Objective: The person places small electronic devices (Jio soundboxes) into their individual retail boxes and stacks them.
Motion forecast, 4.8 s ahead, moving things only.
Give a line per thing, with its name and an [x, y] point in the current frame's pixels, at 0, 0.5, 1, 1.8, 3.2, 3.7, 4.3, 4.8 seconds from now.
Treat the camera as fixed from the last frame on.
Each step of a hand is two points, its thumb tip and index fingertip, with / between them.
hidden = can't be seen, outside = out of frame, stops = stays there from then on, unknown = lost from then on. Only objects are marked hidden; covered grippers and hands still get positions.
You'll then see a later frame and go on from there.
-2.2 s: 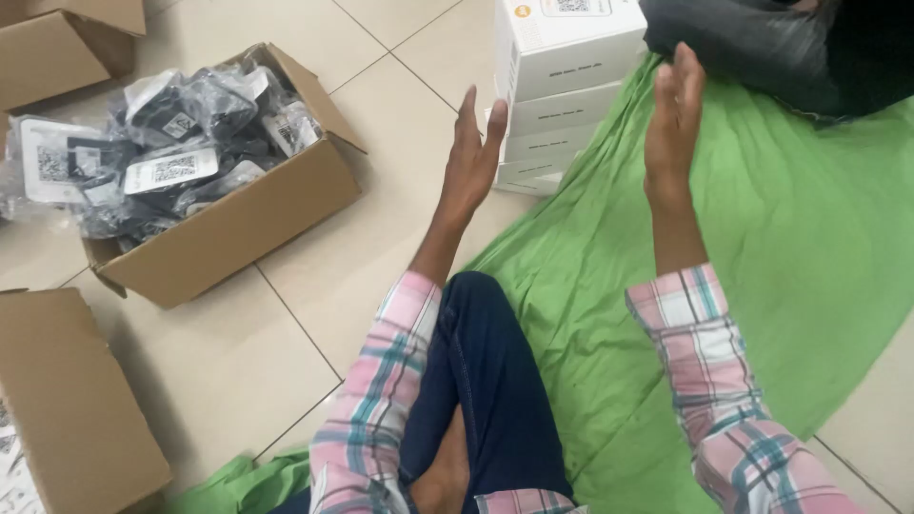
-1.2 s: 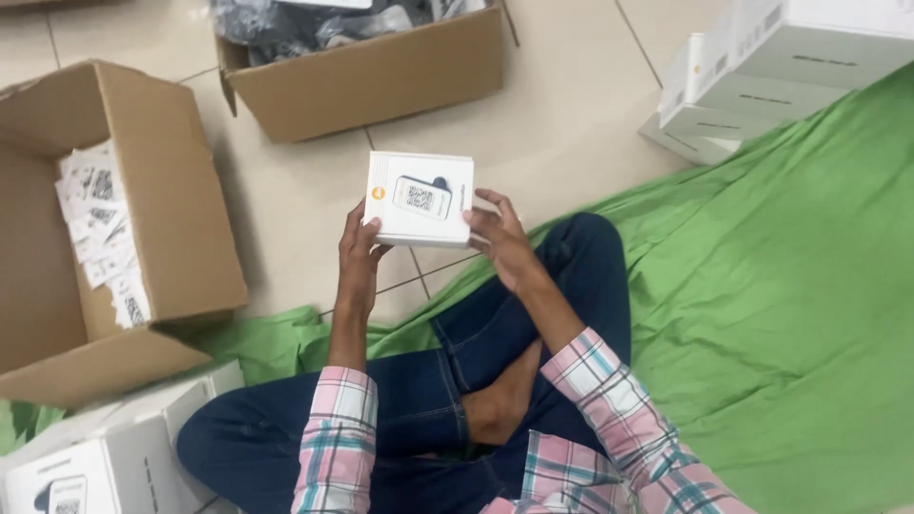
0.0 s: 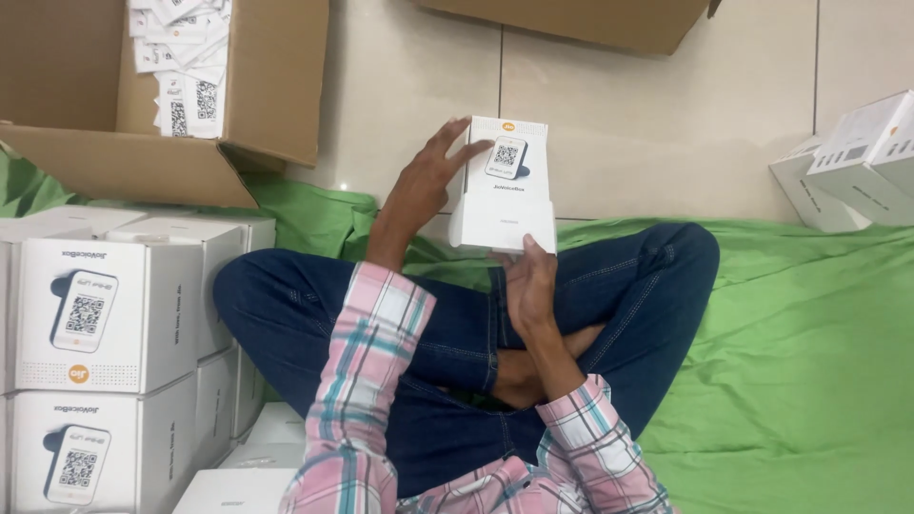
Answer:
white Jio retail box: [504, 183] [522, 187] [522, 193] [514, 201] [517, 210] [515, 217] [502, 213] [508, 199]
plastic-wrapped Jio soundbox: hidden hidden hidden hidden hidden hidden outside [556, 342]
left hand: [438, 176]/[487, 144] [490, 182]/[483, 157] [476, 37]/[450, 31] [504, 214]/[497, 122] [508, 209]/[518, 144] [506, 217]/[513, 150] [514, 230]/[504, 157] [526, 299]/[524, 280]
right hand: [529, 237]/[517, 218] [506, 240]/[518, 199] [488, 255]/[506, 241] [484, 272]/[502, 246] unknown

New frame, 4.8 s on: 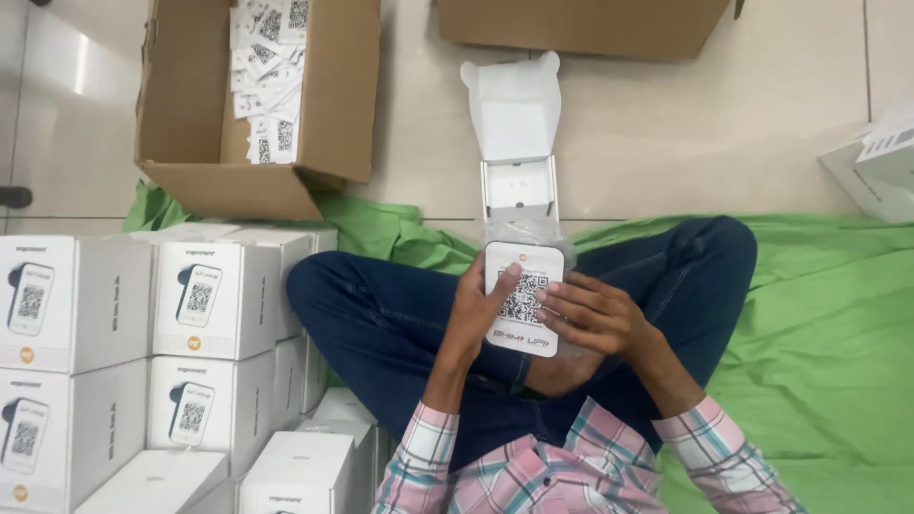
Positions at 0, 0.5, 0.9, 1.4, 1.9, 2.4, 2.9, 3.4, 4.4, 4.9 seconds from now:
plastic-wrapped Jio soundbox: [524, 296] [525, 318] [518, 293] [512, 197] [513, 194] [512, 192] [509, 191] [512, 199] [512, 196] [522, 210]
left hand: [508, 268]/[514, 257] [516, 278]/[485, 233] [491, 247]/[498, 254] [489, 165]/[481, 161] [496, 160]/[486, 156] [499, 233]/[506, 181] [494, 234]/[502, 183] [291, 95]/[275, 85] [291, 128]/[275, 131] [257, 139]/[235, 124]
right hand: [554, 318]/[545, 314] [532, 301]/[528, 260] [535, 271]/[533, 247] [529, 170]/[522, 170] [520, 171]/[544, 145] [518, 228]/[514, 193] [512, 226]/[507, 189] [512, 234]/[511, 195] [516, 229]/[512, 200] [524, 244]/[522, 210]

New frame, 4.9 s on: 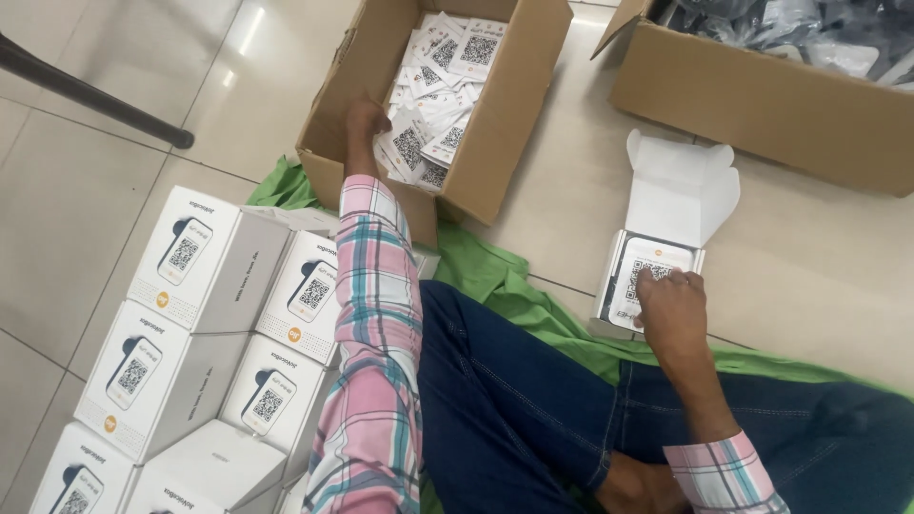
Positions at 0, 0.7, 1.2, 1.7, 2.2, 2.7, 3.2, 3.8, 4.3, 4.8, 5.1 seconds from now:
white Jio retail box: [648, 281] [643, 282] [644, 279] [654, 261] [654, 261] [648, 266] [647, 266] [658, 266] [664, 262] stops
plastic-wrapped Jio soundbox: [650, 283] [642, 280] [643, 278] [682, 258] hidden hidden hidden hidden hidden hidden hidden
white QR code card: [401, 143] [387, 102] [500, 93] [636, 248] [647, 263] [649, 268] [648, 267] [650, 268] [647, 288] [647, 288] hidden
left hand: [387, 127]/[372, 107] [385, 104]/[358, 92] [465, 79]/[471, 75] [614, 238]/[605, 209] [631, 256]/[637, 227] [641, 293]/[656, 249] [640, 290]/[657, 248] [630, 261]/[622, 254] [618, 256]/[616, 230] [613, 262]/[616, 239] [575, 236]/[591, 216]
right hand: [640, 319]/[650, 283] [632, 315]/[643, 282] [633, 317]/[645, 284] [661, 302]/[693, 271] [676, 301]/[658, 278] [722, 251]/[725, 237] [723, 228]/[714, 217] [692, 287]/[716, 211] [674, 298]/[709, 232] [676, 283]/[708, 230] [719, 296]/[734, 238]

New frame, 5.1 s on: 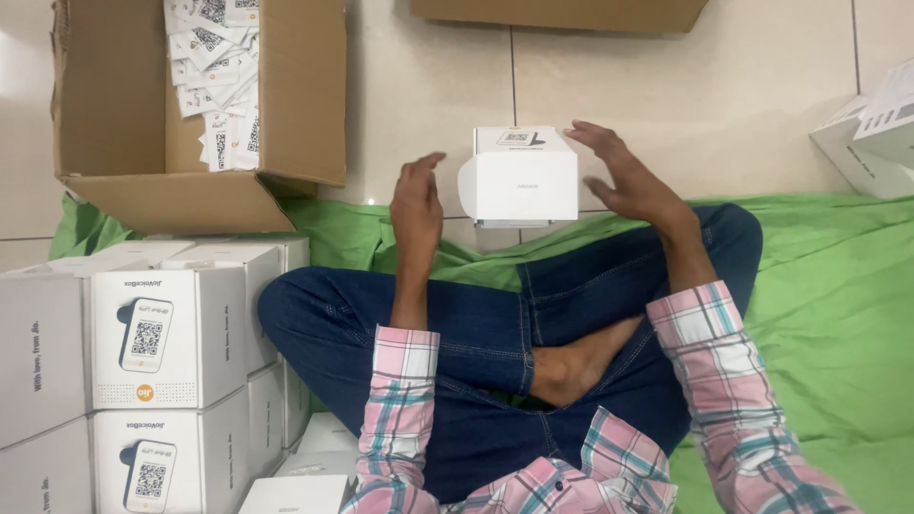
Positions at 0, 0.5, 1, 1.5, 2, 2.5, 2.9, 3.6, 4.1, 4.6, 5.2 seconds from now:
white Jio retail box: [523, 177] [523, 181] [521, 163] [525, 164] [526, 161] [524, 160] [542, 155] [255, 283] outside outside outside
left hand: [435, 178]/[443, 153] [507, 203]/[492, 177] [502, 184]/[476, 153] [501, 195]/[483, 185] [501, 137]/[470, 93] [512, 133]/[494, 128] [514, 168]/[491, 159] [303, 336]/[274, 316] outside/[212, 500] outside [391, 422]/[372, 381]
right hand: [577, 190]/[572, 131] [553, 213]/[553, 177] [548, 191]/[555, 153] [551, 202]/[560, 177] [535, 230]/[532, 176] [549, 207]/[553, 177] [586, 187]/[586, 174] [382, 236]/[364, 216] [193, 414]/[190, 400] [203, 485]/[186, 444] [372, 404]/[357, 338]

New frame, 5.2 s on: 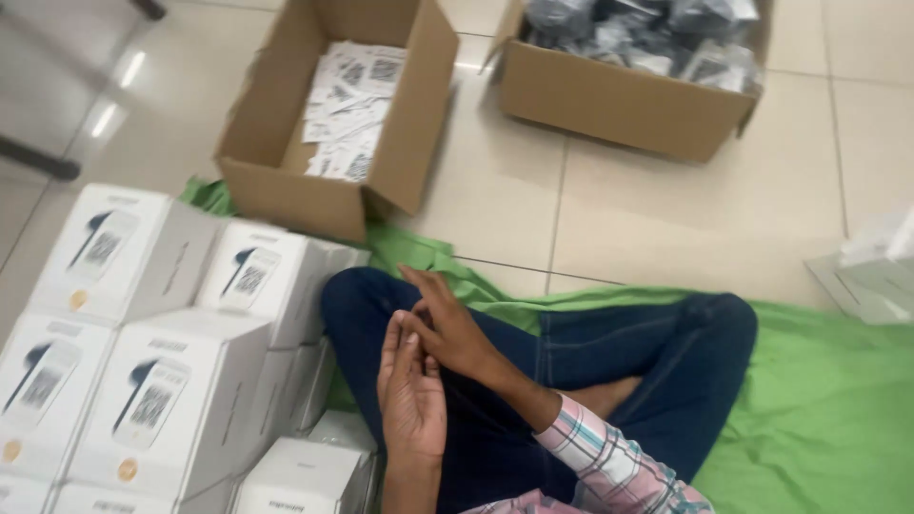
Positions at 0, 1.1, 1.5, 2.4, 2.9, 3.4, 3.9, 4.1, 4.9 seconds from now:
white Jio retail box: hidden outside outside [566, 240] [549, 243] [558, 235] [563, 238] [559, 242] [559, 263]
left hand: [412, 341]/[400, 317] outside outside [521, 220]/[524, 214] [550, 233]/[513, 202] [555, 223]/[523, 181] [543, 233]/[522, 191] [529, 226]/[522, 197] [538, 271]/[528, 212]
right hand: [402, 318]/[404, 264] outside outside [588, 270]/[589, 269] [559, 277]/[570, 285] [583, 288]/[569, 289] [535, 311]/[571, 276] [543, 307]/[564, 280] [547, 297]/[560, 284]

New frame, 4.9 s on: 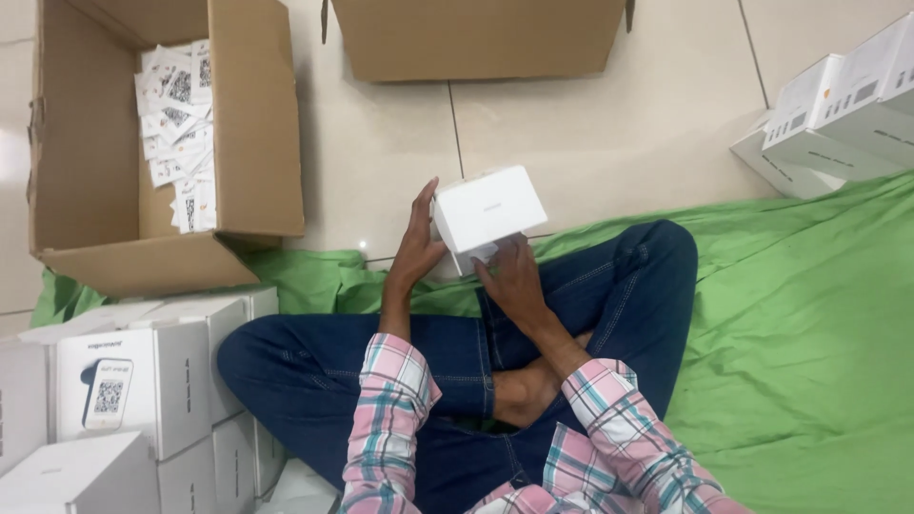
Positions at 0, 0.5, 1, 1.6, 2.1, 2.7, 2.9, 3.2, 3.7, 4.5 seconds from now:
white Jio retail box: [483, 226] [469, 222] [466, 219] [472, 219] [471, 216] [468, 224] [462, 233] stops
left hand: [464, 239]/[435, 178] [436, 196]/[412, 170] [460, 243]/[436, 188] [467, 240]/[446, 177] [458, 237]/[444, 170] [437, 228]/[442, 179] [444, 251]/[445, 179] [458, 215]/[439, 179] [457, 215]/[445, 189] [450, 209]/[436, 169]
right hand: [479, 265]/[488, 248] [468, 265]/[472, 243] [478, 254]/[482, 232] [465, 261]/[473, 239] [487, 237]/[480, 192] [475, 236]/[468, 175] [460, 227]/[458, 170] [465, 50]/[471, 19] outside outside

